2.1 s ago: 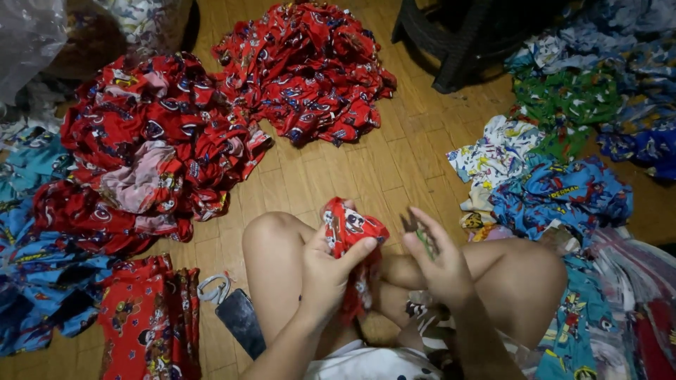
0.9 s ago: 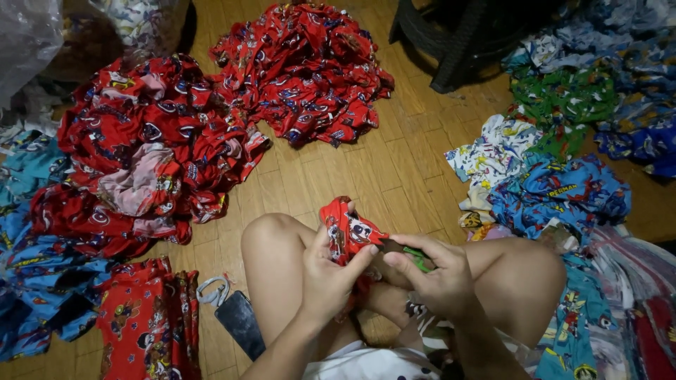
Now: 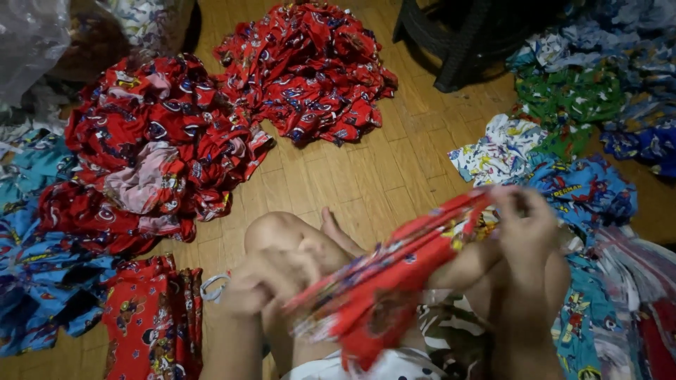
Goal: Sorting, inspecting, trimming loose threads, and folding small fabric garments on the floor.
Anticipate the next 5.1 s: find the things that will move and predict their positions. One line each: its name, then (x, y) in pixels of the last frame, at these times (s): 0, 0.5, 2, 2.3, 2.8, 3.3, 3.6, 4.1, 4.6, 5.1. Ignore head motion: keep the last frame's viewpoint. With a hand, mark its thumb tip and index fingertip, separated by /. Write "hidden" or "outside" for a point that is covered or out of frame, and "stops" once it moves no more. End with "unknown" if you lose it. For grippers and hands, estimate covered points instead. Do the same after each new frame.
red cartoon-print shirt: (386, 280) (381, 264) (373, 259) (367, 255) (370, 257) (369, 257) (379, 252) (364, 257) (337, 231) (360, 279)
green-handled thread snips: (518, 204) (470, 223) (451, 230) (426, 245) (417, 255) (424, 237) (430, 231) (410, 241) (420, 258) (527, 200)
left hand: (268, 289)/(299, 309) (303, 200)/(351, 214) (379, 262)/(365, 221) (359, 246)/(347, 208) (369, 253)/(359, 216) (376, 260)/(363, 225) (362, 252)/(353, 227) (361, 250)/(365, 234) (366, 249)/(350, 233) (319, 304)/(322, 253)
right hand: (489, 194)/(496, 190) (434, 239)/(440, 228) (418, 236)/(420, 224) (418, 259)/(412, 224) (399, 265)/(392, 248) (414, 242)/(412, 224) (403, 242)/(403, 231) (397, 233)/(394, 229) (402, 272)/(408, 237) (485, 203)/(482, 194)

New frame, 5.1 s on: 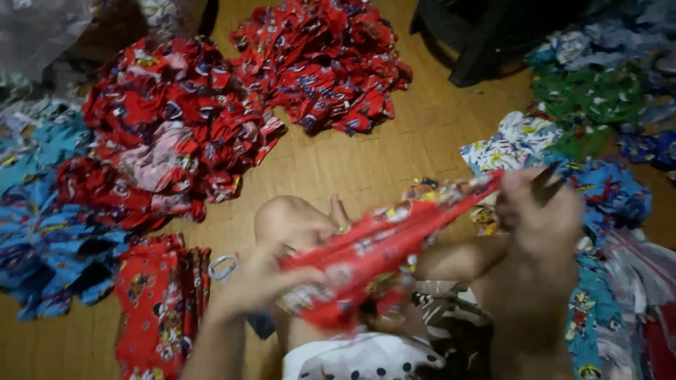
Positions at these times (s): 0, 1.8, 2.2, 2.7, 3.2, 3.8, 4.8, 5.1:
red cartoon-print shirt: (370, 259) (466, 102) (421, 188) (428, 155) (404, 179) stops
green-handled thread snips: (545, 186) hidden (553, 140) (501, 156) (466, 166) (422, 112) (425, 40) (436, 38)
left hand: (329, 277)/(335, 230) (233, 118)/(222, 117) (349, 127)/(361, 118) (361, 153)/(359, 157) (365, 169)/(362, 154) (383, 148)/(374, 130) (372, 109)/(370, 106) (367, 102)/(368, 100)
right hand: (502, 188)/(499, 179) (516, 107)/(516, 92) (535, 147)/(532, 136) (510, 178)/(506, 190) (456, 176)/(464, 179) (417, 111)/(419, 113) (417, 48)/(412, 45) (392, 55)/(391, 62)

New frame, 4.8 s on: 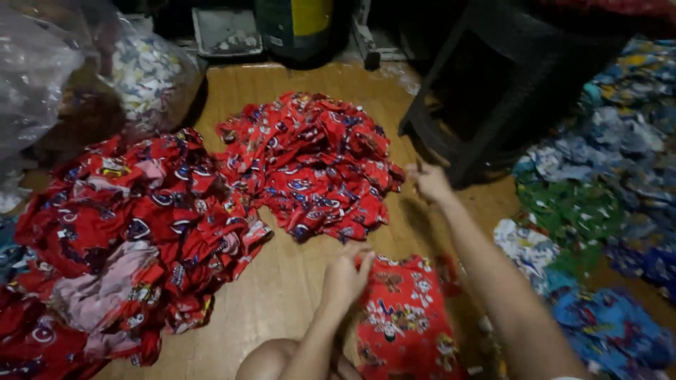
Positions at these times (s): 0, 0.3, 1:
green-handled thread snips: (419, 167) (436, 178) (560, 257)
red printed shirt with pale inside: hidden (385, 178) (433, 330)
left hand: (370, 256)/(367, 249) (363, 244)/(364, 239) (410, 308)/(389, 263)
right hand: (411, 174)/(407, 170) (384, 172)/(383, 178) (522, 250)/(494, 245)

